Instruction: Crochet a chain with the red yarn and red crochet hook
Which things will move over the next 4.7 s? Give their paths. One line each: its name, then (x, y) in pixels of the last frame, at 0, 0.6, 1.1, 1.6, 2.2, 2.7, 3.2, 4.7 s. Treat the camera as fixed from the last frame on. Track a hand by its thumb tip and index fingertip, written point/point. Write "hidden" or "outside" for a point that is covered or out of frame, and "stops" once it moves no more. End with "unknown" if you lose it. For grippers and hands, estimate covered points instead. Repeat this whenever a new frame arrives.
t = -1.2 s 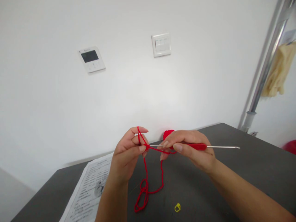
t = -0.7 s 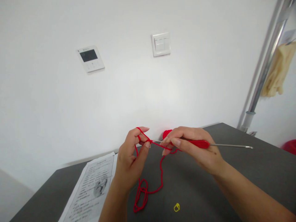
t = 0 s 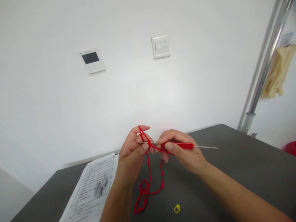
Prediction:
red-handled crochet hook: (180, 146) (181, 147) (182, 146) (187, 160) (187, 150) (181, 139) (177, 135) (173, 134)
red yarn: (150, 144) (150, 145) (143, 149) (143, 149) (143, 152) (145, 152) (149, 146) (151, 143)
left hand: (151, 143)/(150, 129) (149, 142)/(144, 117) (142, 147)/(147, 121) (143, 147)/(150, 124) (142, 152)/(149, 136) (145, 152)/(149, 137) (146, 146)/(149, 133) (147, 141)/(149, 125)
right hand: (164, 145)/(160, 145) (165, 145)/(157, 143) (169, 146)/(162, 147) (169, 164)/(158, 154) (171, 159)/(162, 156) (169, 138)/(166, 146) (167, 131)/(168, 142) (166, 130)/(165, 139)

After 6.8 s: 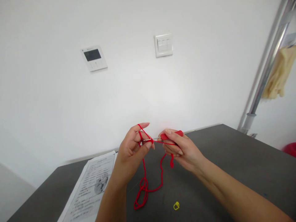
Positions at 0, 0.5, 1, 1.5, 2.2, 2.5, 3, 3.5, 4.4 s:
red-handled crochet hook: (172, 135) (173, 136) (177, 139) (174, 135) (178, 134) (182, 147) (182, 165) (184, 165) (181, 147)
red yarn: (151, 141) (151, 142) (151, 141) (154, 142) (153, 138) (151, 138) (143, 136) (143, 136) (158, 140)
left hand: (151, 140)/(149, 125) (149, 137)/(147, 124) (148, 135)/(148, 123) (154, 141)/(153, 131) (152, 138)/(153, 139) (149, 137)/(150, 137) (142, 134)/(142, 134) (140, 135)/(140, 136) (159, 140)/(156, 140)
right hand: (163, 129)/(171, 146) (163, 129)/(168, 146) (162, 133)/(160, 145) (166, 128)/(164, 144) (168, 125)/(164, 141) (165, 140)/(160, 150) (165, 164)/(155, 152) (165, 162)/(155, 149) (161, 142)/(159, 145)

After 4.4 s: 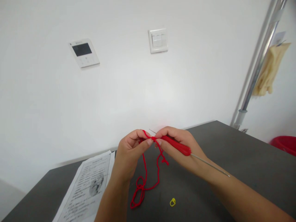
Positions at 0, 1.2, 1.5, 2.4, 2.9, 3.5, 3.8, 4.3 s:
red-handled crochet hook: (177, 146) (178, 139) (179, 141) (177, 139) (177, 144) (179, 141) (179, 140) (178, 147)
left hand: (154, 139)/(151, 139) (152, 137)/(153, 140) (153, 138)/(152, 142) (155, 135)/(153, 135) (156, 136)/(152, 137) (153, 137)/(150, 137) (155, 138)/(153, 138) (148, 133)/(147, 135)
right hand: (156, 141)/(154, 144) (157, 136)/(159, 141) (157, 138)/(157, 143) (157, 133)/(156, 138) (158, 133)/(158, 140) (159, 134)/(155, 137) (158, 137)/(155, 141) (160, 136)/(157, 138)

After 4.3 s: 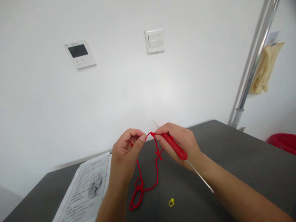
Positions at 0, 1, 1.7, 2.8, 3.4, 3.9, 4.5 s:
red-handled crochet hook: (175, 147) (176, 142) (176, 138) (171, 155) (173, 152) (176, 146) (179, 147)
red yarn: (153, 134) (152, 140) (152, 139) (150, 140) (150, 141) (150, 141) (154, 143)
left hand: (145, 134)/(144, 136) (148, 139)/(150, 146) (149, 141)/(150, 143) (145, 142)/(148, 148) (145, 142)/(148, 148) (146, 141)/(150, 139) (145, 142)/(151, 143)
right hand: (157, 137)/(154, 138) (153, 137)/(154, 143) (151, 137)/(155, 142) (155, 144)/(151, 144) (154, 142)/(151, 145) (154, 139)/(153, 143) (157, 141)/(154, 144)

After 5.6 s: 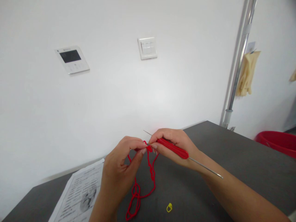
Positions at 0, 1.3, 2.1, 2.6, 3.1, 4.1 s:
red-handled crochet hook: (173, 148) (172, 152) (174, 151) (174, 148) (176, 149) (182, 148)

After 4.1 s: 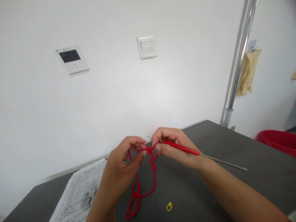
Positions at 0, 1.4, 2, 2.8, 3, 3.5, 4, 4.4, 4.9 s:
red-handled crochet hook: (181, 147) (182, 139) (182, 129) (181, 126) (174, 129) (194, 147) (187, 148) (186, 149) (184, 148)
red yarn: (150, 150) (149, 151) (149, 150) (148, 148) (144, 146) (143, 143) (145, 144) stops
left hand: (142, 150)/(143, 144) (142, 151)/(144, 146) (143, 150)/(144, 145) (142, 148)/(142, 145) (142, 145)/(137, 139) (145, 142)/(141, 137) (147, 143)/(141, 139) (147, 143)/(142, 140) (147, 144)/(144, 141)
right hand: (156, 148)/(155, 149) (161, 133)/(161, 139) (163, 127)/(165, 134) (160, 125)/(165, 132) (155, 124)/(153, 126) (165, 135)/(167, 143) (159, 138)/(164, 146) (158, 137)/(163, 145) (155, 138)/(161, 147)

